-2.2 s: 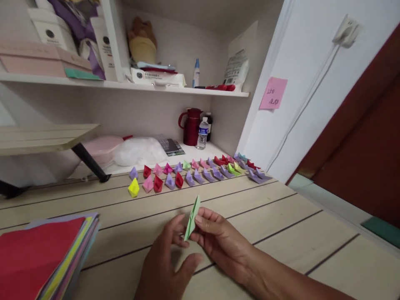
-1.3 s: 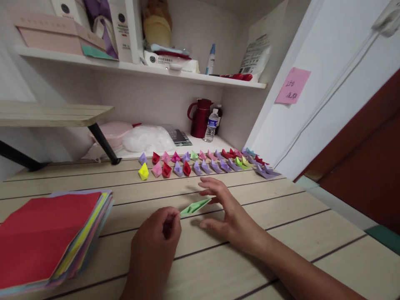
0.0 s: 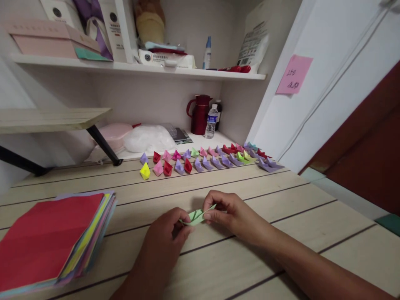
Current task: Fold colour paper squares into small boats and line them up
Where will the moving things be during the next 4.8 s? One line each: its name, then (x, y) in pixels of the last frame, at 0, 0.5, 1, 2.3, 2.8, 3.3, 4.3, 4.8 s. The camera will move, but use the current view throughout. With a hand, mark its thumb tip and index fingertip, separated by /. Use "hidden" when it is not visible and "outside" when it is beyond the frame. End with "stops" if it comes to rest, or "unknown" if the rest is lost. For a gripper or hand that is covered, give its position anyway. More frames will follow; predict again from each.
light green paper boat: (197, 217) (196, 221) (199, 225) (191, 238) (193, 235) (196, 234) (195, 232) (191, 211)
left hand: (188, 229)/(188, 229) (192, 230)/(191, 233) (194, 230)/(193, 236) (172, 227)/(170, 223) (179, 285)/(191, 245) (175, 282)/(190, 243) (173, 279)/(189, 245) (180, 224)/(178, 195)
right hand: (204, 217)/(207, 218) (202, 220)/(209, 222) (202, 223)/(209, 225) (199, 235)/(204, 224) (198, 234)/(205, 225) (207, 232)/(206, 224) (208, 240)/(200, 223) (204, 211)/(204, 212)

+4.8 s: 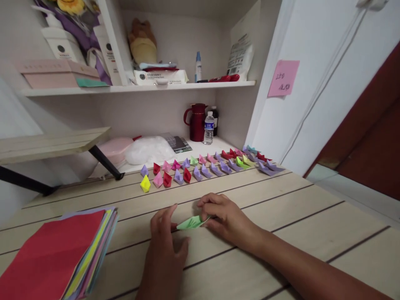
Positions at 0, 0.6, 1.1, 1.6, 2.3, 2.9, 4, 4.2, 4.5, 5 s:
light green paper boat: (191, 223) (191, 230) (193, 234) (194, 233) (193, 235) (192, 236) (195, 236) (197, 238) (201, 235) (197, 235)
left hand: (180, 237)/(177, 208) (174, 244)/(185, 237) (178, 244)/(187, 246) (180, 243)/(189, 247) (181, 243)/(189, 248) (178, 245)/(187, 241) (184, 245)/(189, 244) (187, 245)/(192, 251) (188, 243)/(192, 251) (184, 245)/(188, 249)
right hand: (204, 223)/(203, 224) (200, 228)/(198, 230) (202, 234)/(198, 234) (202, 235)/(193, 230) (198, 234)/(190, 234) (198, 232)/(194, 234) (199, 231)/(199, 234) (200, 231)/(199, 233) (201, 239)/(197, 233) (205, 239)/(206, 239)

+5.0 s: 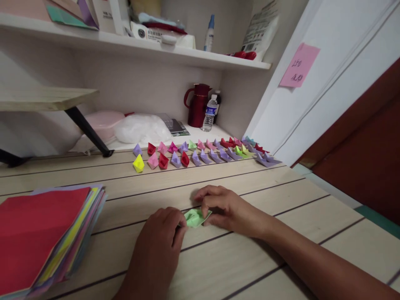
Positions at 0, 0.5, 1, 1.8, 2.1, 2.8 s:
light green paper boat: (195, 218) (194, 220) (191, 214) (201, 223) stops
left hand: (179, 228)/(184, 232) (181, 227)/(185, 233) (178, 235)/(184, 217) (188, 241)/(198, 237) (187, 238)/(197, 234) (188, 237)/(199, 238)
right hand: (204, 223)/(205, 222) (201, 224)/(204, 225) (208, 226)/(199, 204) (204, 208)/(198, 206) (206, 209)/(203, 213) (207, 223)/(195, 219)

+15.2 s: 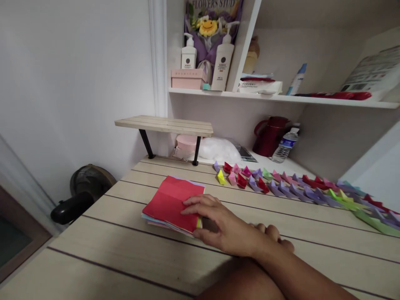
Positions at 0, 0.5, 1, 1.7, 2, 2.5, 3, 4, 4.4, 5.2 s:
left hand: (298, 274)/(287, 253) (299, 272)/(288, 251) (295, 268)/(288, 253) (296, 272)/(284, 255) (293, 268)/(283, 254) (297, 267)/(289, 251) (296, 272)/(287, 256) (298, 276)/(288, 254) (301, 276)/(287, 255) (300, 283)/(287, 260)
right hand: (195, 236)/(181, 215) (195, 230)/(183, 211) (193, 216)/(190, 214) (193, 244)/(181, 219) (194, 232)/(191, 227) (188, 252)/(184, 208) (186, 255)/(180, 209) (196, 214)/(199, 226) (198, 231)/(190, 221) (204, 237)/(181, 213)

